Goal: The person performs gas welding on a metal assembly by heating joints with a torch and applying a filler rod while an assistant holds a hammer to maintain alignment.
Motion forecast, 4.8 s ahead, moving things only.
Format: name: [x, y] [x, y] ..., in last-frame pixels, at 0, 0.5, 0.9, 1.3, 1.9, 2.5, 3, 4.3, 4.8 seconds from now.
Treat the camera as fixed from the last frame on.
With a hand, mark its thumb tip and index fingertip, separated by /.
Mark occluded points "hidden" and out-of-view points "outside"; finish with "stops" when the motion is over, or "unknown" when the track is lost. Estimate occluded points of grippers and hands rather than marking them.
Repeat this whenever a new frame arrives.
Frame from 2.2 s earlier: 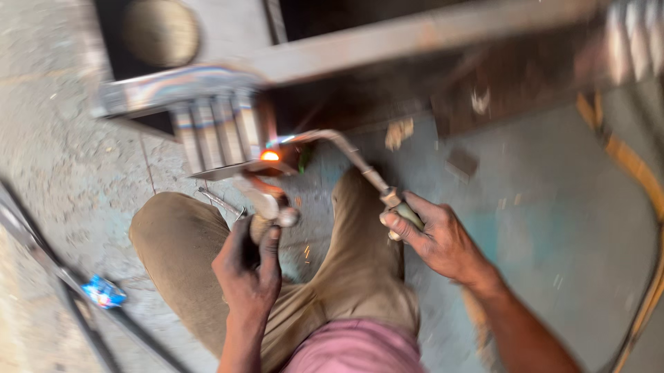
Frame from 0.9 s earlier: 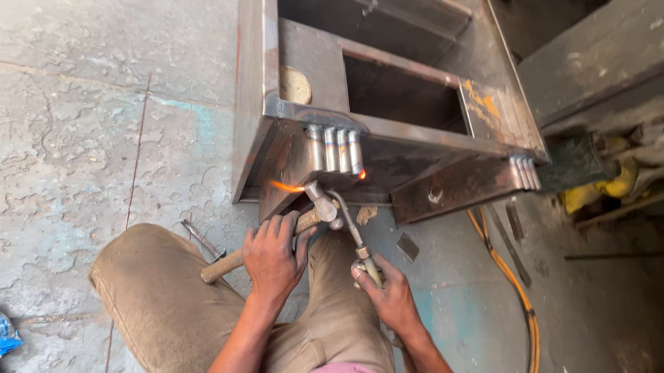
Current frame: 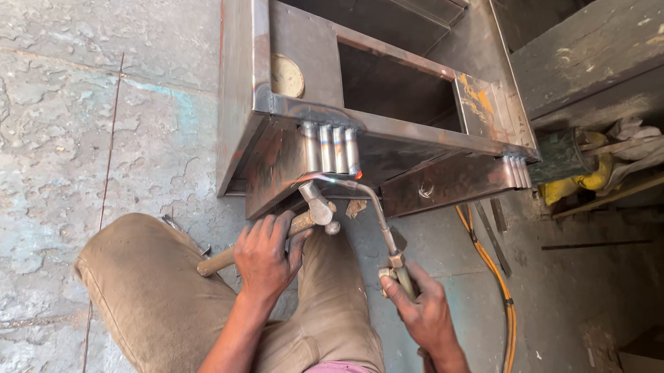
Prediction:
gas welding torch: [395, 257] [399, 240] [407, 236] [399, 243] [381, 249] stops
ball-peen hammer with wooden handle: [278, 232] [278, 243] [268, 245] [270, 252] [273, 238] stops
left hand: [306, 230]/[290, 215] [312, 241]/[296, 230] [302, 229]/[284, 218] [302, 244]/[286, 226] [300, 232]/[283, 214] stops
right hand: [386, 280]/[389, 273] [388, 262]/[391, 257] [395, 258]/[396, 257] [388, 263]/[390, 258] [368, 273]/[375, 261] stops

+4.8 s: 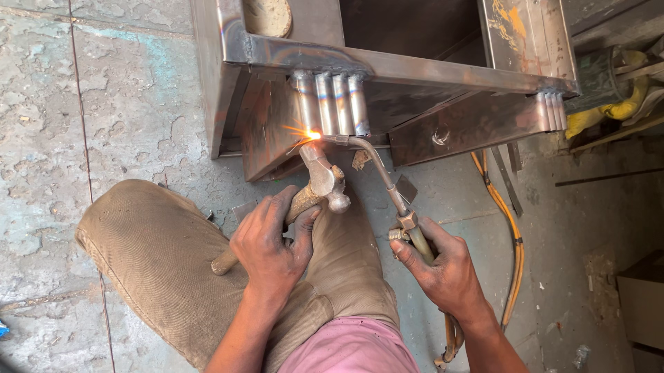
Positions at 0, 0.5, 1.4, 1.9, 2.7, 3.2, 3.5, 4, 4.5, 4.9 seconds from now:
gas welding torch: [407, 218] [411, 217] [460, 188] [470, 180] [468, 182] [470, 181] [474, 182] [474, 180] [474, 179] [479, 176]
left hand: [318, 206]/[294, 188] [321, 209]/[297, 189] [326, 213]/[301, 194] stops
right hand: [392, 245]/[398, 231] [396, 244]/[403, 231] [456, 223]/[462, 200] [466, 217]/[474, 196] [462, 218]/[475, 200] [466, 217]/[482, 206] [470, 218]/[485, 205] [473, 219]/[482, 201] [471, 219]/[481, 198] [481, 220]/[489, 200]

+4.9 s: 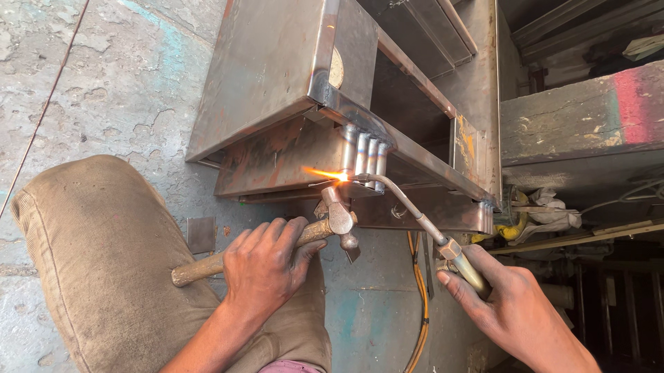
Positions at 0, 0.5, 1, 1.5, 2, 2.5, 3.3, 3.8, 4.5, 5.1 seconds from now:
gas welding torch: [448, 248] [448, 247] [448, 245] [448, 245] [447, 238] [448, 242] [448, 239] [448, 240] [452, 270] [413, 272]
ball-peen hammer with wooden handle: [272, 242] [271, 244] [269, 246] [270, 246] [271, 246] [272, 245] [270, 245] [271, 245] [261, 200] [260, 198]
left hand: [318, 247]/[301, 221] [317, 248]/[302, 222] [319, 247]/[301, 220] [318, 247]/[301, 222] [318, 246]/[301, 221] [321, 245]/[302, 223] [322, 246]/[302, 223] [324, 246]/[302, 225] [285, 222]/[275, 195] [289, 225]/[281, 192]
right hand: [445, 283]/[450, 269] [448, 284]/[452, 271] [444, 280]/[452, 261] [446, 278]/[455, 263] [444, 274]/[455, 255] [446, 278]/[454, 252] [446, 276]/[457, 260] [446, 277]/[457, 256] [431, 285]/[427, 289] [395, 284]/[392, 288]

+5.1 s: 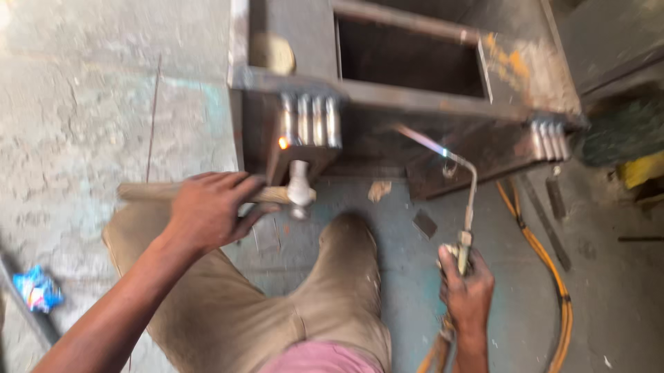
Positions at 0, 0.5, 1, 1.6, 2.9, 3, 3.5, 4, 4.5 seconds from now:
gas welding torch: [465, 236] [444, 231] [424, 229] [371, 222] stops
ball-peen hammer with wooden handle: [237, 194] [281, 213] [304, 233] [270, 202] [259, 203] stops
left hand: [270, 210]/[259, 185] [319, 218]/[298, 209] [330, 244]/[321, 221] [297, 209]/[281, 194] [287, 206]/[268, 193] [288, 206]/[267, 194] stops
right hand: [442, 253]/[446, 259] [425, 247]/[427, 248] [411, 246]/[410, 245] [369, 244]/[371, 238] [365, 240]/[367, 237] stops

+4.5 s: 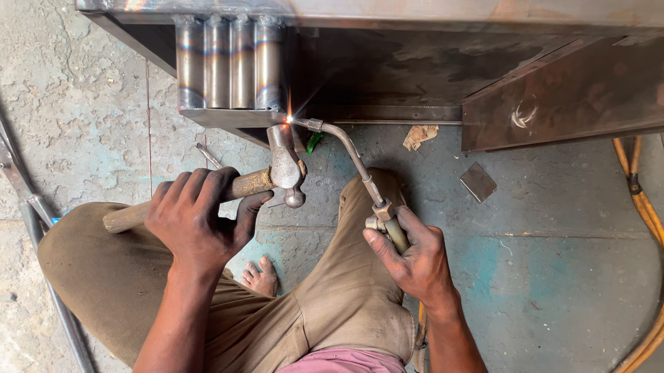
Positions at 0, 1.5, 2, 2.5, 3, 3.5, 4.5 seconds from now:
gas welding torch: [382, 208] [381, 209] [381, 209] [408, 213] [380, 206] [421, 217] [381, 215]
ball-peen hammer with wooden handle: [220, 192] [219, 191] [219, 191] [211, 190] [41, 317] [119, 292] [204, 260]
left hand: [263, 190]/[232, 176] [261, 190]/[232, 175] [261, 191]/[230, 175] [256, 190]/[230, 172] [121, 275]/[94, 272] [105, 236]/[102, 251] outside
right hand: [368, 232]/[380, 226] [368, 233]/[380, 224] [368, 233]/[380, 226] [389, 237]/[399, 223] [368, 230]/[377, 223] [389, 241]/[401, 234] [365, 243]/[380, 235]

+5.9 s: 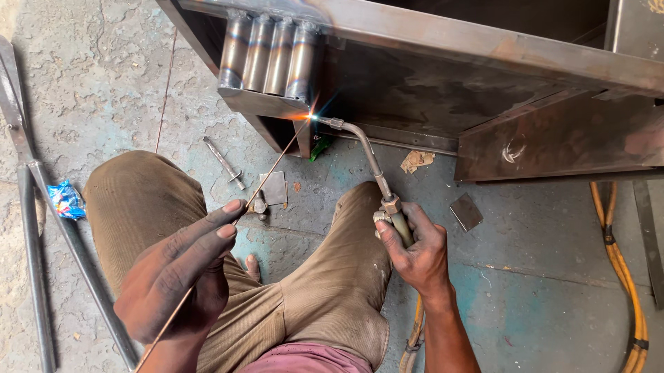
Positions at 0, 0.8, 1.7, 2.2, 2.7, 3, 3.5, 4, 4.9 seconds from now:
thin copper-coloured filler rod: [234, 222] [244, 224] [247, 230] [246, 225] [246, 225] [244, 224] stops
left hand: [217, 225]/[222, 225] [219, 229]/[233, 224] [233, 235]/[237, 232] [229, 233]/[235, 229] [226, 234]/[234, 229] [228, 232]/[233, 229] [225, 228]/[231, 227] stops

